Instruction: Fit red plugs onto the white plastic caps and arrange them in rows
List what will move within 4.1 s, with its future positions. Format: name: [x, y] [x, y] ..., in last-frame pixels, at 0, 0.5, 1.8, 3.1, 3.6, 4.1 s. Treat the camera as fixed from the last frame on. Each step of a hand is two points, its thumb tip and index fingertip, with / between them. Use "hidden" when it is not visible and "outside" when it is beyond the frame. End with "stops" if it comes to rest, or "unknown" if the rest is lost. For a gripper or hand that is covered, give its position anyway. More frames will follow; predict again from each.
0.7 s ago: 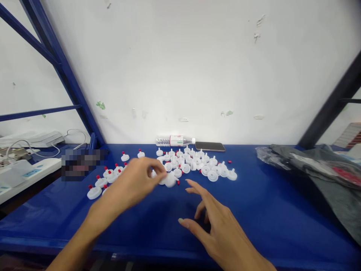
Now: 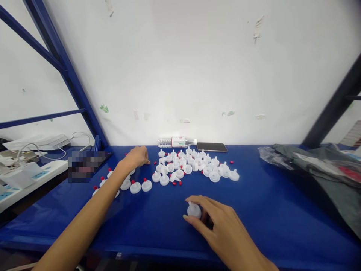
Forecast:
white plastic cap: [194, 211] [194, 211] [194, 213] hidden hidden [133, 179]
white plastic cap: [156, 177] [156, 177] [156, 177] [156, 177] [157, 180] [194, 212]
small red plug: [148, 163] hidden hidden hidden hidden [131, 175]
left hand: [149, 163]/[147, 163] [147, 158]/[149, 159] [196, 209]/[205, 213] [147, 170]/[146, 164] [154, 174]/[156, 178] [164, 185]/[167, 183]
right hand: [188, 216]/[184, 202] [189, 215]/[184, 198] [194, 217]/[188, 189] [194, 209]/[189, 192] [192, 211]/[189, 193] [189, 216]/[186, 209]

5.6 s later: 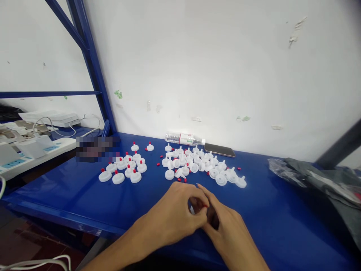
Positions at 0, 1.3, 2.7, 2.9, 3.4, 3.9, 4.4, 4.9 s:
white plastic cap: hidden [199, 212] [152, 175] stops
left hand: [202, 211]/[213, 217] [199, 210]/[206, 215] [155, 161]/[157, 162] [145, 149]/[148, 149] unknown
right hand: [201, 215]/[196, 188] [197, 215]/[194, 190] [195, 211]/[191, 194] [195, 212]/[191, 194] [195, 212]/[191, 196] [195, 212]/[191, 196] stops

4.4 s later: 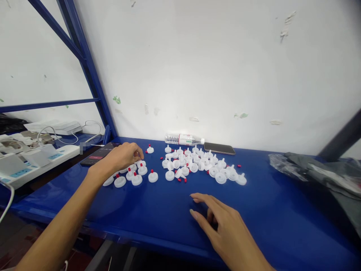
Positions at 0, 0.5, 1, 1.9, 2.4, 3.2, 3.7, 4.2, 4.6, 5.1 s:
white plastic cap: [170, 175] [170, 175] [170, 175] [170, 175] [170, 175] [168, 176] [176, 173] [177, 175] [176, 177] [152, 187]
left hand: [139, 158]/[142, 161] [143, 149]/[144, 147] [146, 154]/[145, 153] [148, 156]/[149, 155] [153, 147]/[152, 148] [160, 157]/[160, 160] [174, 163]/[177, 165] [178, 165]/[180, 167] [178, 169]/[180, 172] [154, 181]/[153, 186]
right hand: [195, 211]/[190, 197] [194, 212]/[190, 198] [194, 212]/[189, 197] [195, 212]/[189, 201] [195, 212]/[189, 203] [168, 172]/[168, 170] [172, 170]/[176, 169] [169, 175]/[179, 165] [168, 175]/[178, 169] [177, 176]/[175, 172]

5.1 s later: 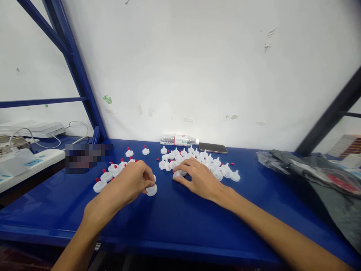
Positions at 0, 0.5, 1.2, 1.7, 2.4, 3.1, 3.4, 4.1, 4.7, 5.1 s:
white plastic cap: hidden [183, 162] [197, 163] [199, 161] [200, 167] [173, 189] [161, 189] hidden hidden hidden
white plastic cap: hidden [183, 171] [183, 171] [183, 171] [184, 171] [184, 171] [185, 174] [191, 180] [194, 168] [194, 175]
small red plug: hidden [179, 181] [179, 180] [183, 176] [192, 168] hidden hidden hidden hidden hidden
left hand: [153, 184]/[152, 188] [145, 180]/[151, 180] [175, 179]/[177, 185] [184, 162]/[184, 159] [191, 165]/[185, 160] [173, 182]/[172, 186] [159, 183]/[159, 187] [183, 184]/[183, 183] [180, 181]/[181, 185] [179, 177]/[180, 178]
right hand: [176, 177]/[174, 173] [179, 162]/[181, 165] [192, 166]/[187, 160] [194, 166]/[193, 159] [194, 173]/[191, 164] [190, 173]/[181, 166] [189, 174]/[182, 173] [190, 182]/[189, 175] [193, 167]/[190, 167] [189, 183]/[187, 172]

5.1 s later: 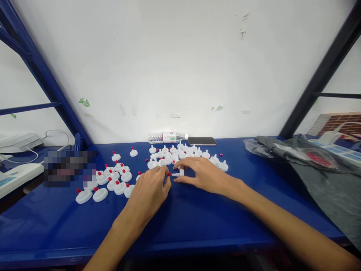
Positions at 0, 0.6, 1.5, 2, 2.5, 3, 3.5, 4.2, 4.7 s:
white plastic cap: [180, 172] [179, 174] [153, 190] [130, 186] stops
white plastic cap: hidden hidden [179, 163] [179, 163] [182, 165] [180, 164] [177, 163] [157, 180] [145, 192]
small red plug: [169, 175] hidden hidden hidden hidden [130, 180] stops
left hand: [166, 176]/[168, 177] [164, 180]/[170, 181] [149, 184]/[154, 187] [127, 181]/[131, 184] [161, 175]/[161, 173] [178, 184]/[178, 187] [168, 168]/[169, 167] [153, 175]/[156, 182] [144, 184]/[143, 195]
right hand: [176, 181]/[174, 170] [176, 183]/[173, 170] [181, 157]/[178, 162] [183, 161]/[179, 162] [182, 170]/[178, 162] [180, 166]/[178, 162] [181, 159]/[176, 161] [184, 156]/[180, 156] [187, 163]/[183, 157]

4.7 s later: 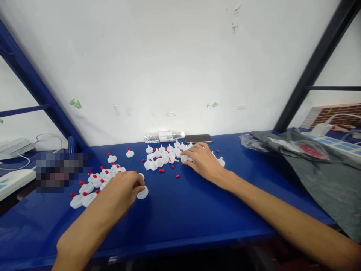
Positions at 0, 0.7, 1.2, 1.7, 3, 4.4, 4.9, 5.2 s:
white plastic cap: [186, 158] [179, 159] [177, 159] [178, 155] [153, 181] hidden hidden hidden
left hand: [141, 185]/[140, 195] [166, 177]/[170, 170] [170, 186]/[179, 190] [166, 174]/[171, 172] [146, 176]/[153, 181] [157, 177]/[162, 177] [160, 177]/[161, 178] [162, 178]/[166, 179]
right hand: [184, 161]/[180, 155] [176, 162]/[177, 158] [176, 166]/[177, 155] [178, 155]/[176, 152] [177, 152]/[175, 155] [182, 163]/[172, 161] [183, 160]/[171, 158] [176, 168]/[168, 158]

